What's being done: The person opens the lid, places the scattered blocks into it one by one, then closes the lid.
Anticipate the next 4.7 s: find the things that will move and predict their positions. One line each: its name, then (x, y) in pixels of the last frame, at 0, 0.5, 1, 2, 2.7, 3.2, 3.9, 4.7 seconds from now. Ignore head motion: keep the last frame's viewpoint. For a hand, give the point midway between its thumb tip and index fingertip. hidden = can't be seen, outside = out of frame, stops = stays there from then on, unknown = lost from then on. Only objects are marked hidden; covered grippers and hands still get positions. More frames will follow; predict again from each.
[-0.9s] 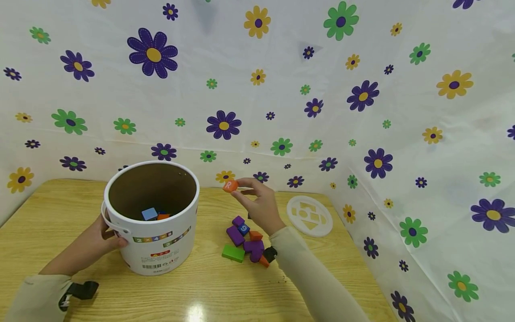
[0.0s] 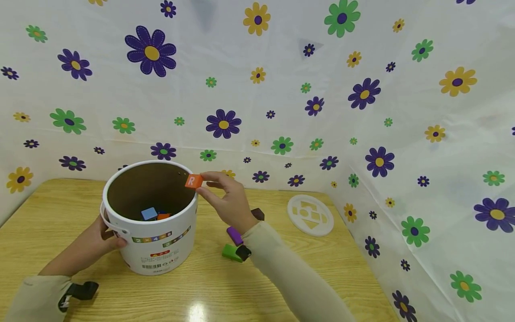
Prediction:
orange cube with letter R: (194, 182) (184, 186) (172, 211) stops
right hand: (202, 182) (192, 187) (209, 190) (265, 221) (263, 232) (266, 229) stops

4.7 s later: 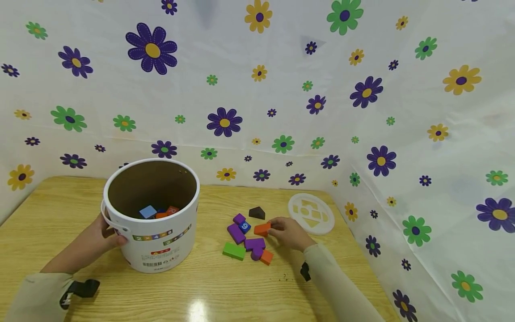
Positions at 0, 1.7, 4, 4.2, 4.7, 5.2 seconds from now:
orange rectangular block: (262, 229) (249, 193) (188, 185) (189, 184) hidden hidden
right hand: (268, 227) (257, 194) (202, 184) (202, 184) (209, 188) (256, 193)

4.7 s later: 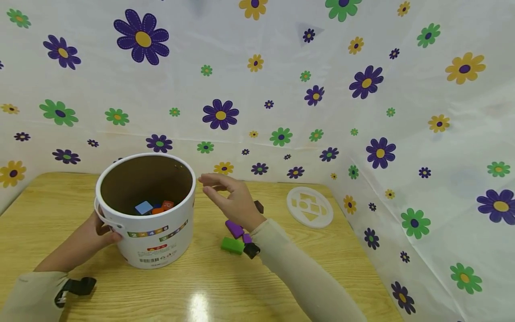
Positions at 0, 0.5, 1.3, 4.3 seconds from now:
dark brown block: (259, 207) (259, 207) (255, 207) (250, 197)
right hand: (205, 183) (254, 187) (263, 206) (256, 199)

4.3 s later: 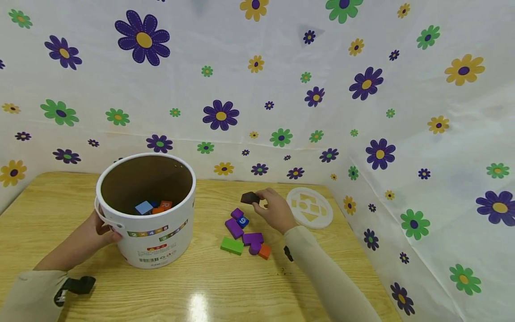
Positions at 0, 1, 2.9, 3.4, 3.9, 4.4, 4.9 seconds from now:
dark brown block: (250, 198) (234, 183) hidden hidden hidden hidden hidden
right hand: (256, 199) (241, 185) (226, 205) (262, 228) stops

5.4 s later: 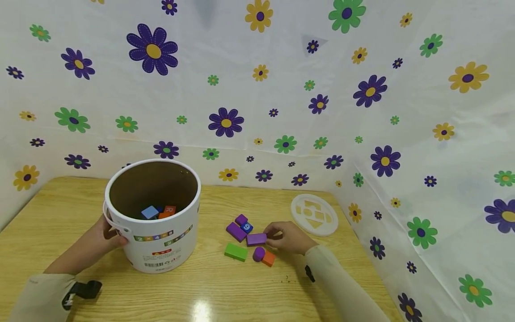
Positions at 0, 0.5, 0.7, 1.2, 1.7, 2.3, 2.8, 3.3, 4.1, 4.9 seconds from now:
purple rectangular block: (257, 239) (257, 238) (257, 238) (259, 225) (252, 197) (218, 179) (196, 185) (192, 185) hidden hidden
right hand: (266, 237) (267, 236) (267, 235) (268, 223) (262, 199) (231, 185) (211, 188) (206, 186) (248, 217) (260, 251)

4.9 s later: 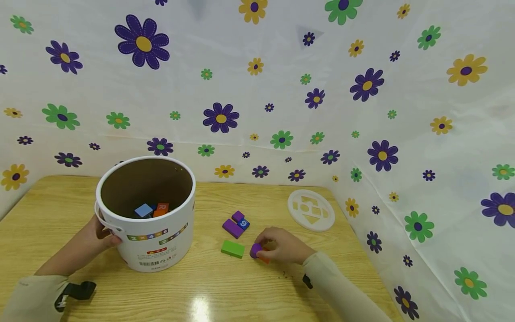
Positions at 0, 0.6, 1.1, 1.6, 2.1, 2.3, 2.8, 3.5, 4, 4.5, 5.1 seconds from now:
purple cylinder block: (257, 250) (257, 246) (260, 234) (263, 215) (256, 204) (255, 199) (248, 190) (213, 179) (192, 183) (186, 183) hidden
right hand: (257, 248) (259, 244) (264, 233) (267, 214) (261, 203) (261, 199) (254, 190) (222, 180) (201, 185) (195, 186) (226, 191)

